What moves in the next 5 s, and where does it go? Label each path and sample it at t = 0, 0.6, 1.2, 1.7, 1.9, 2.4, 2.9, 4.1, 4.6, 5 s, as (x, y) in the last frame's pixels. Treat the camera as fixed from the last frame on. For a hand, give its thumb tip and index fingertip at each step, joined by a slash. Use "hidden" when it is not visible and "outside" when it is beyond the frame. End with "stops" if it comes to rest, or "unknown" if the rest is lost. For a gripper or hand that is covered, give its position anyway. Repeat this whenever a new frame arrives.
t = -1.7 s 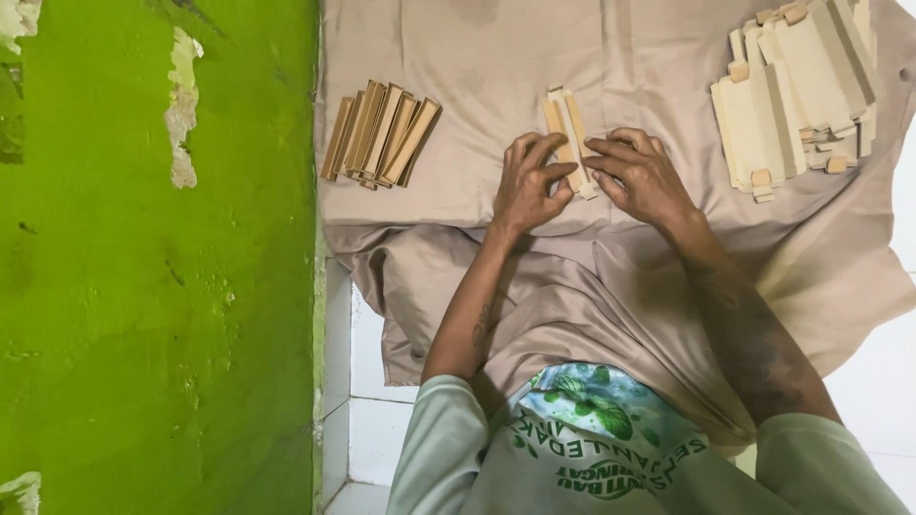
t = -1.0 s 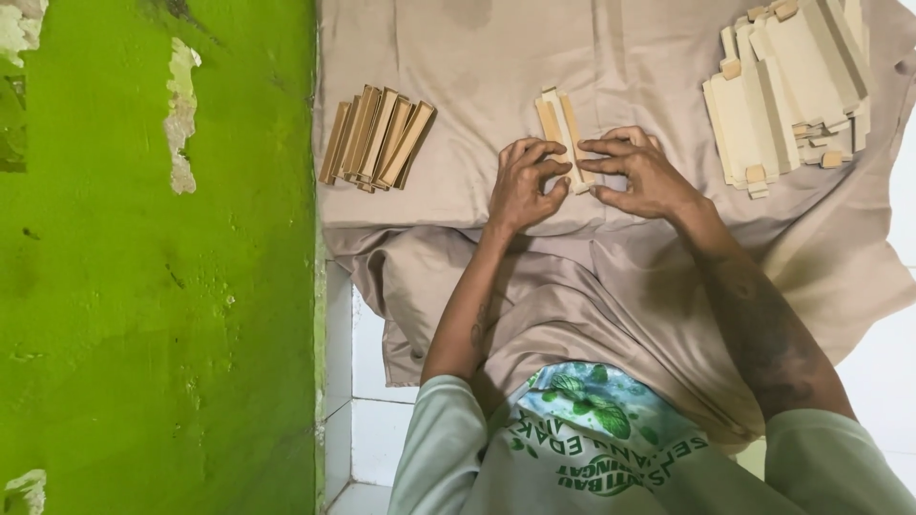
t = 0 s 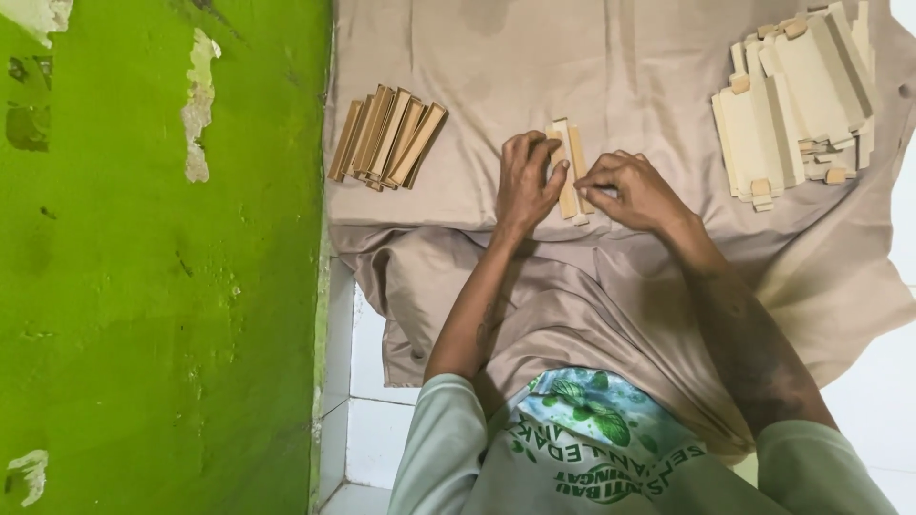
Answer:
small brown cardboard box blank: (570, 172) (570, 172) (570, 173) (583, 172) (582, 153) (600, 147) (597, 151) (596, 144) (596, 146) (594, 153)
left hand: (565, 163)/(558, 148) (559, 159)/(542, 125) (556, 159)/(552, 137) (550, 170)/(565, 140) (564, 169)/(566, 145) (574, 166)/(559, 165) (574, 162)/(566, 165) (568, 172)/(553, 154) (557, 163)/(547, 152) (557, 163)/(543, 168)
right hand: (586, 195)/(580, 191) (574, 143)/(571, 118) (574, 150)/(571, 138) (576, 171)/(581, 151) (592, 162)/(581, 155) (627, 163)/(631, 153) (627, 160)/(639, 157) (630, 160)/(642, 158) (630, 159)/(640, 159) (634, 153)/(648, 158)

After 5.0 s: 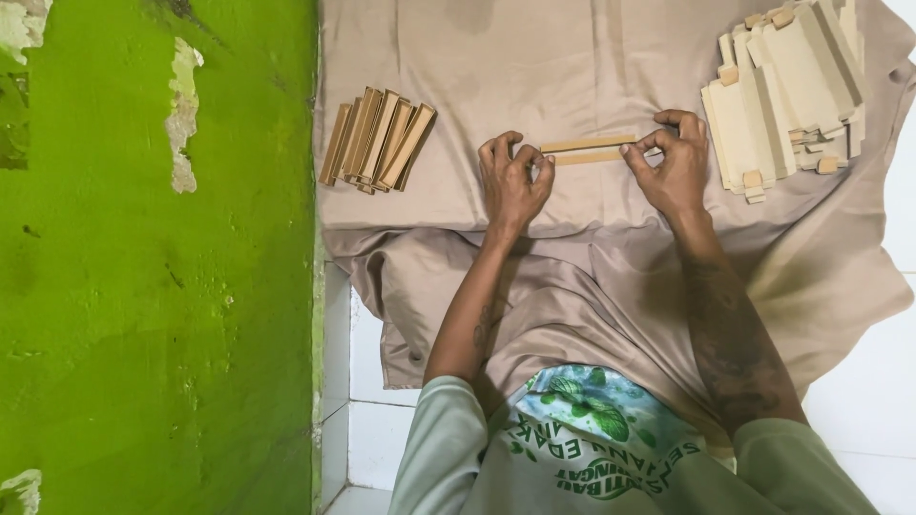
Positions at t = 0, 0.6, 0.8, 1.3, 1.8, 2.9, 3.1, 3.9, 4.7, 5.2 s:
small brown cardboard box blank: (587, 150) (585, 166) (588, 172) (585, 180) (586, 168) (587, 157) (586, 158) (585, 161) (581, 163) (575, 165)
left hand: (549, 161)/(536, 167) (551, 166)/(536, 170) (555, 173)/(545, 152) (571, 203)/(568, 173) (565, 175)/(562, 165) (560, 176)/(566, 168) (560, 176)/(567, 171) (562, 178)/(568, 173) (566, 175)/(572, 163) (565, 178)/(569, 162)
right hand: (627, 150)/(641, 154) (617, 162)/(641, 164) (622, 168)/(627, 151) (628, 170)/(628, 165) (616, 171)/(618, 164) (632, 165)/(635, 161) (631, 160)/(631, 154) (626, 162)/(629, 145) (623, 155)/(627, 125) (606, 156)/(616, 125)

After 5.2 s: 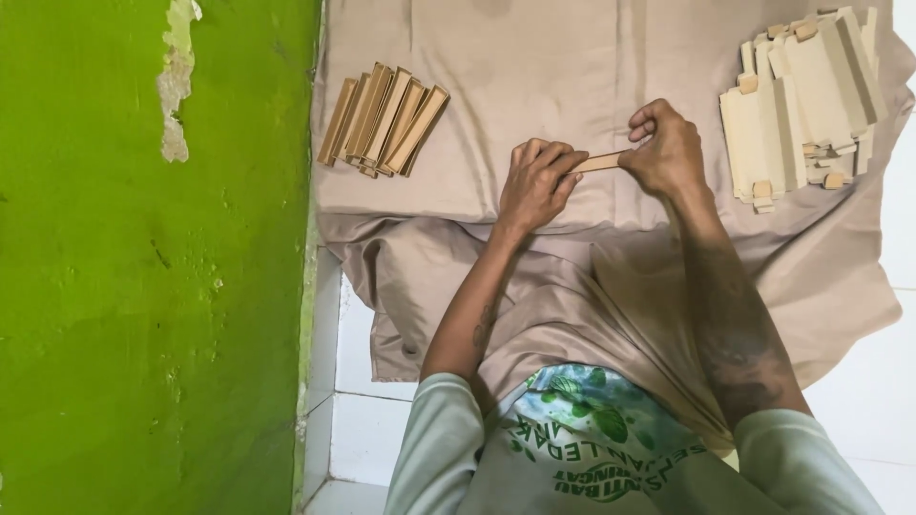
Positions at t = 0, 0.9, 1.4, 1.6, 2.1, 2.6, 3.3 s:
left hand: (581, 175)/(586, 160) (565, 174)/(571, 157) (556, 175)/(568, 156) (570, 178)/(574, 153) (580, 172)/(577, 164) stops
right hand: (623, 156)/(635, 125) (617, 166)/(613, 145) (622, 158)/(625, 137) (620, 161)/(616, 147) (623, 165)/(622, 149) (605, 165)/(611, 148) (603, 177)/(602, 158)

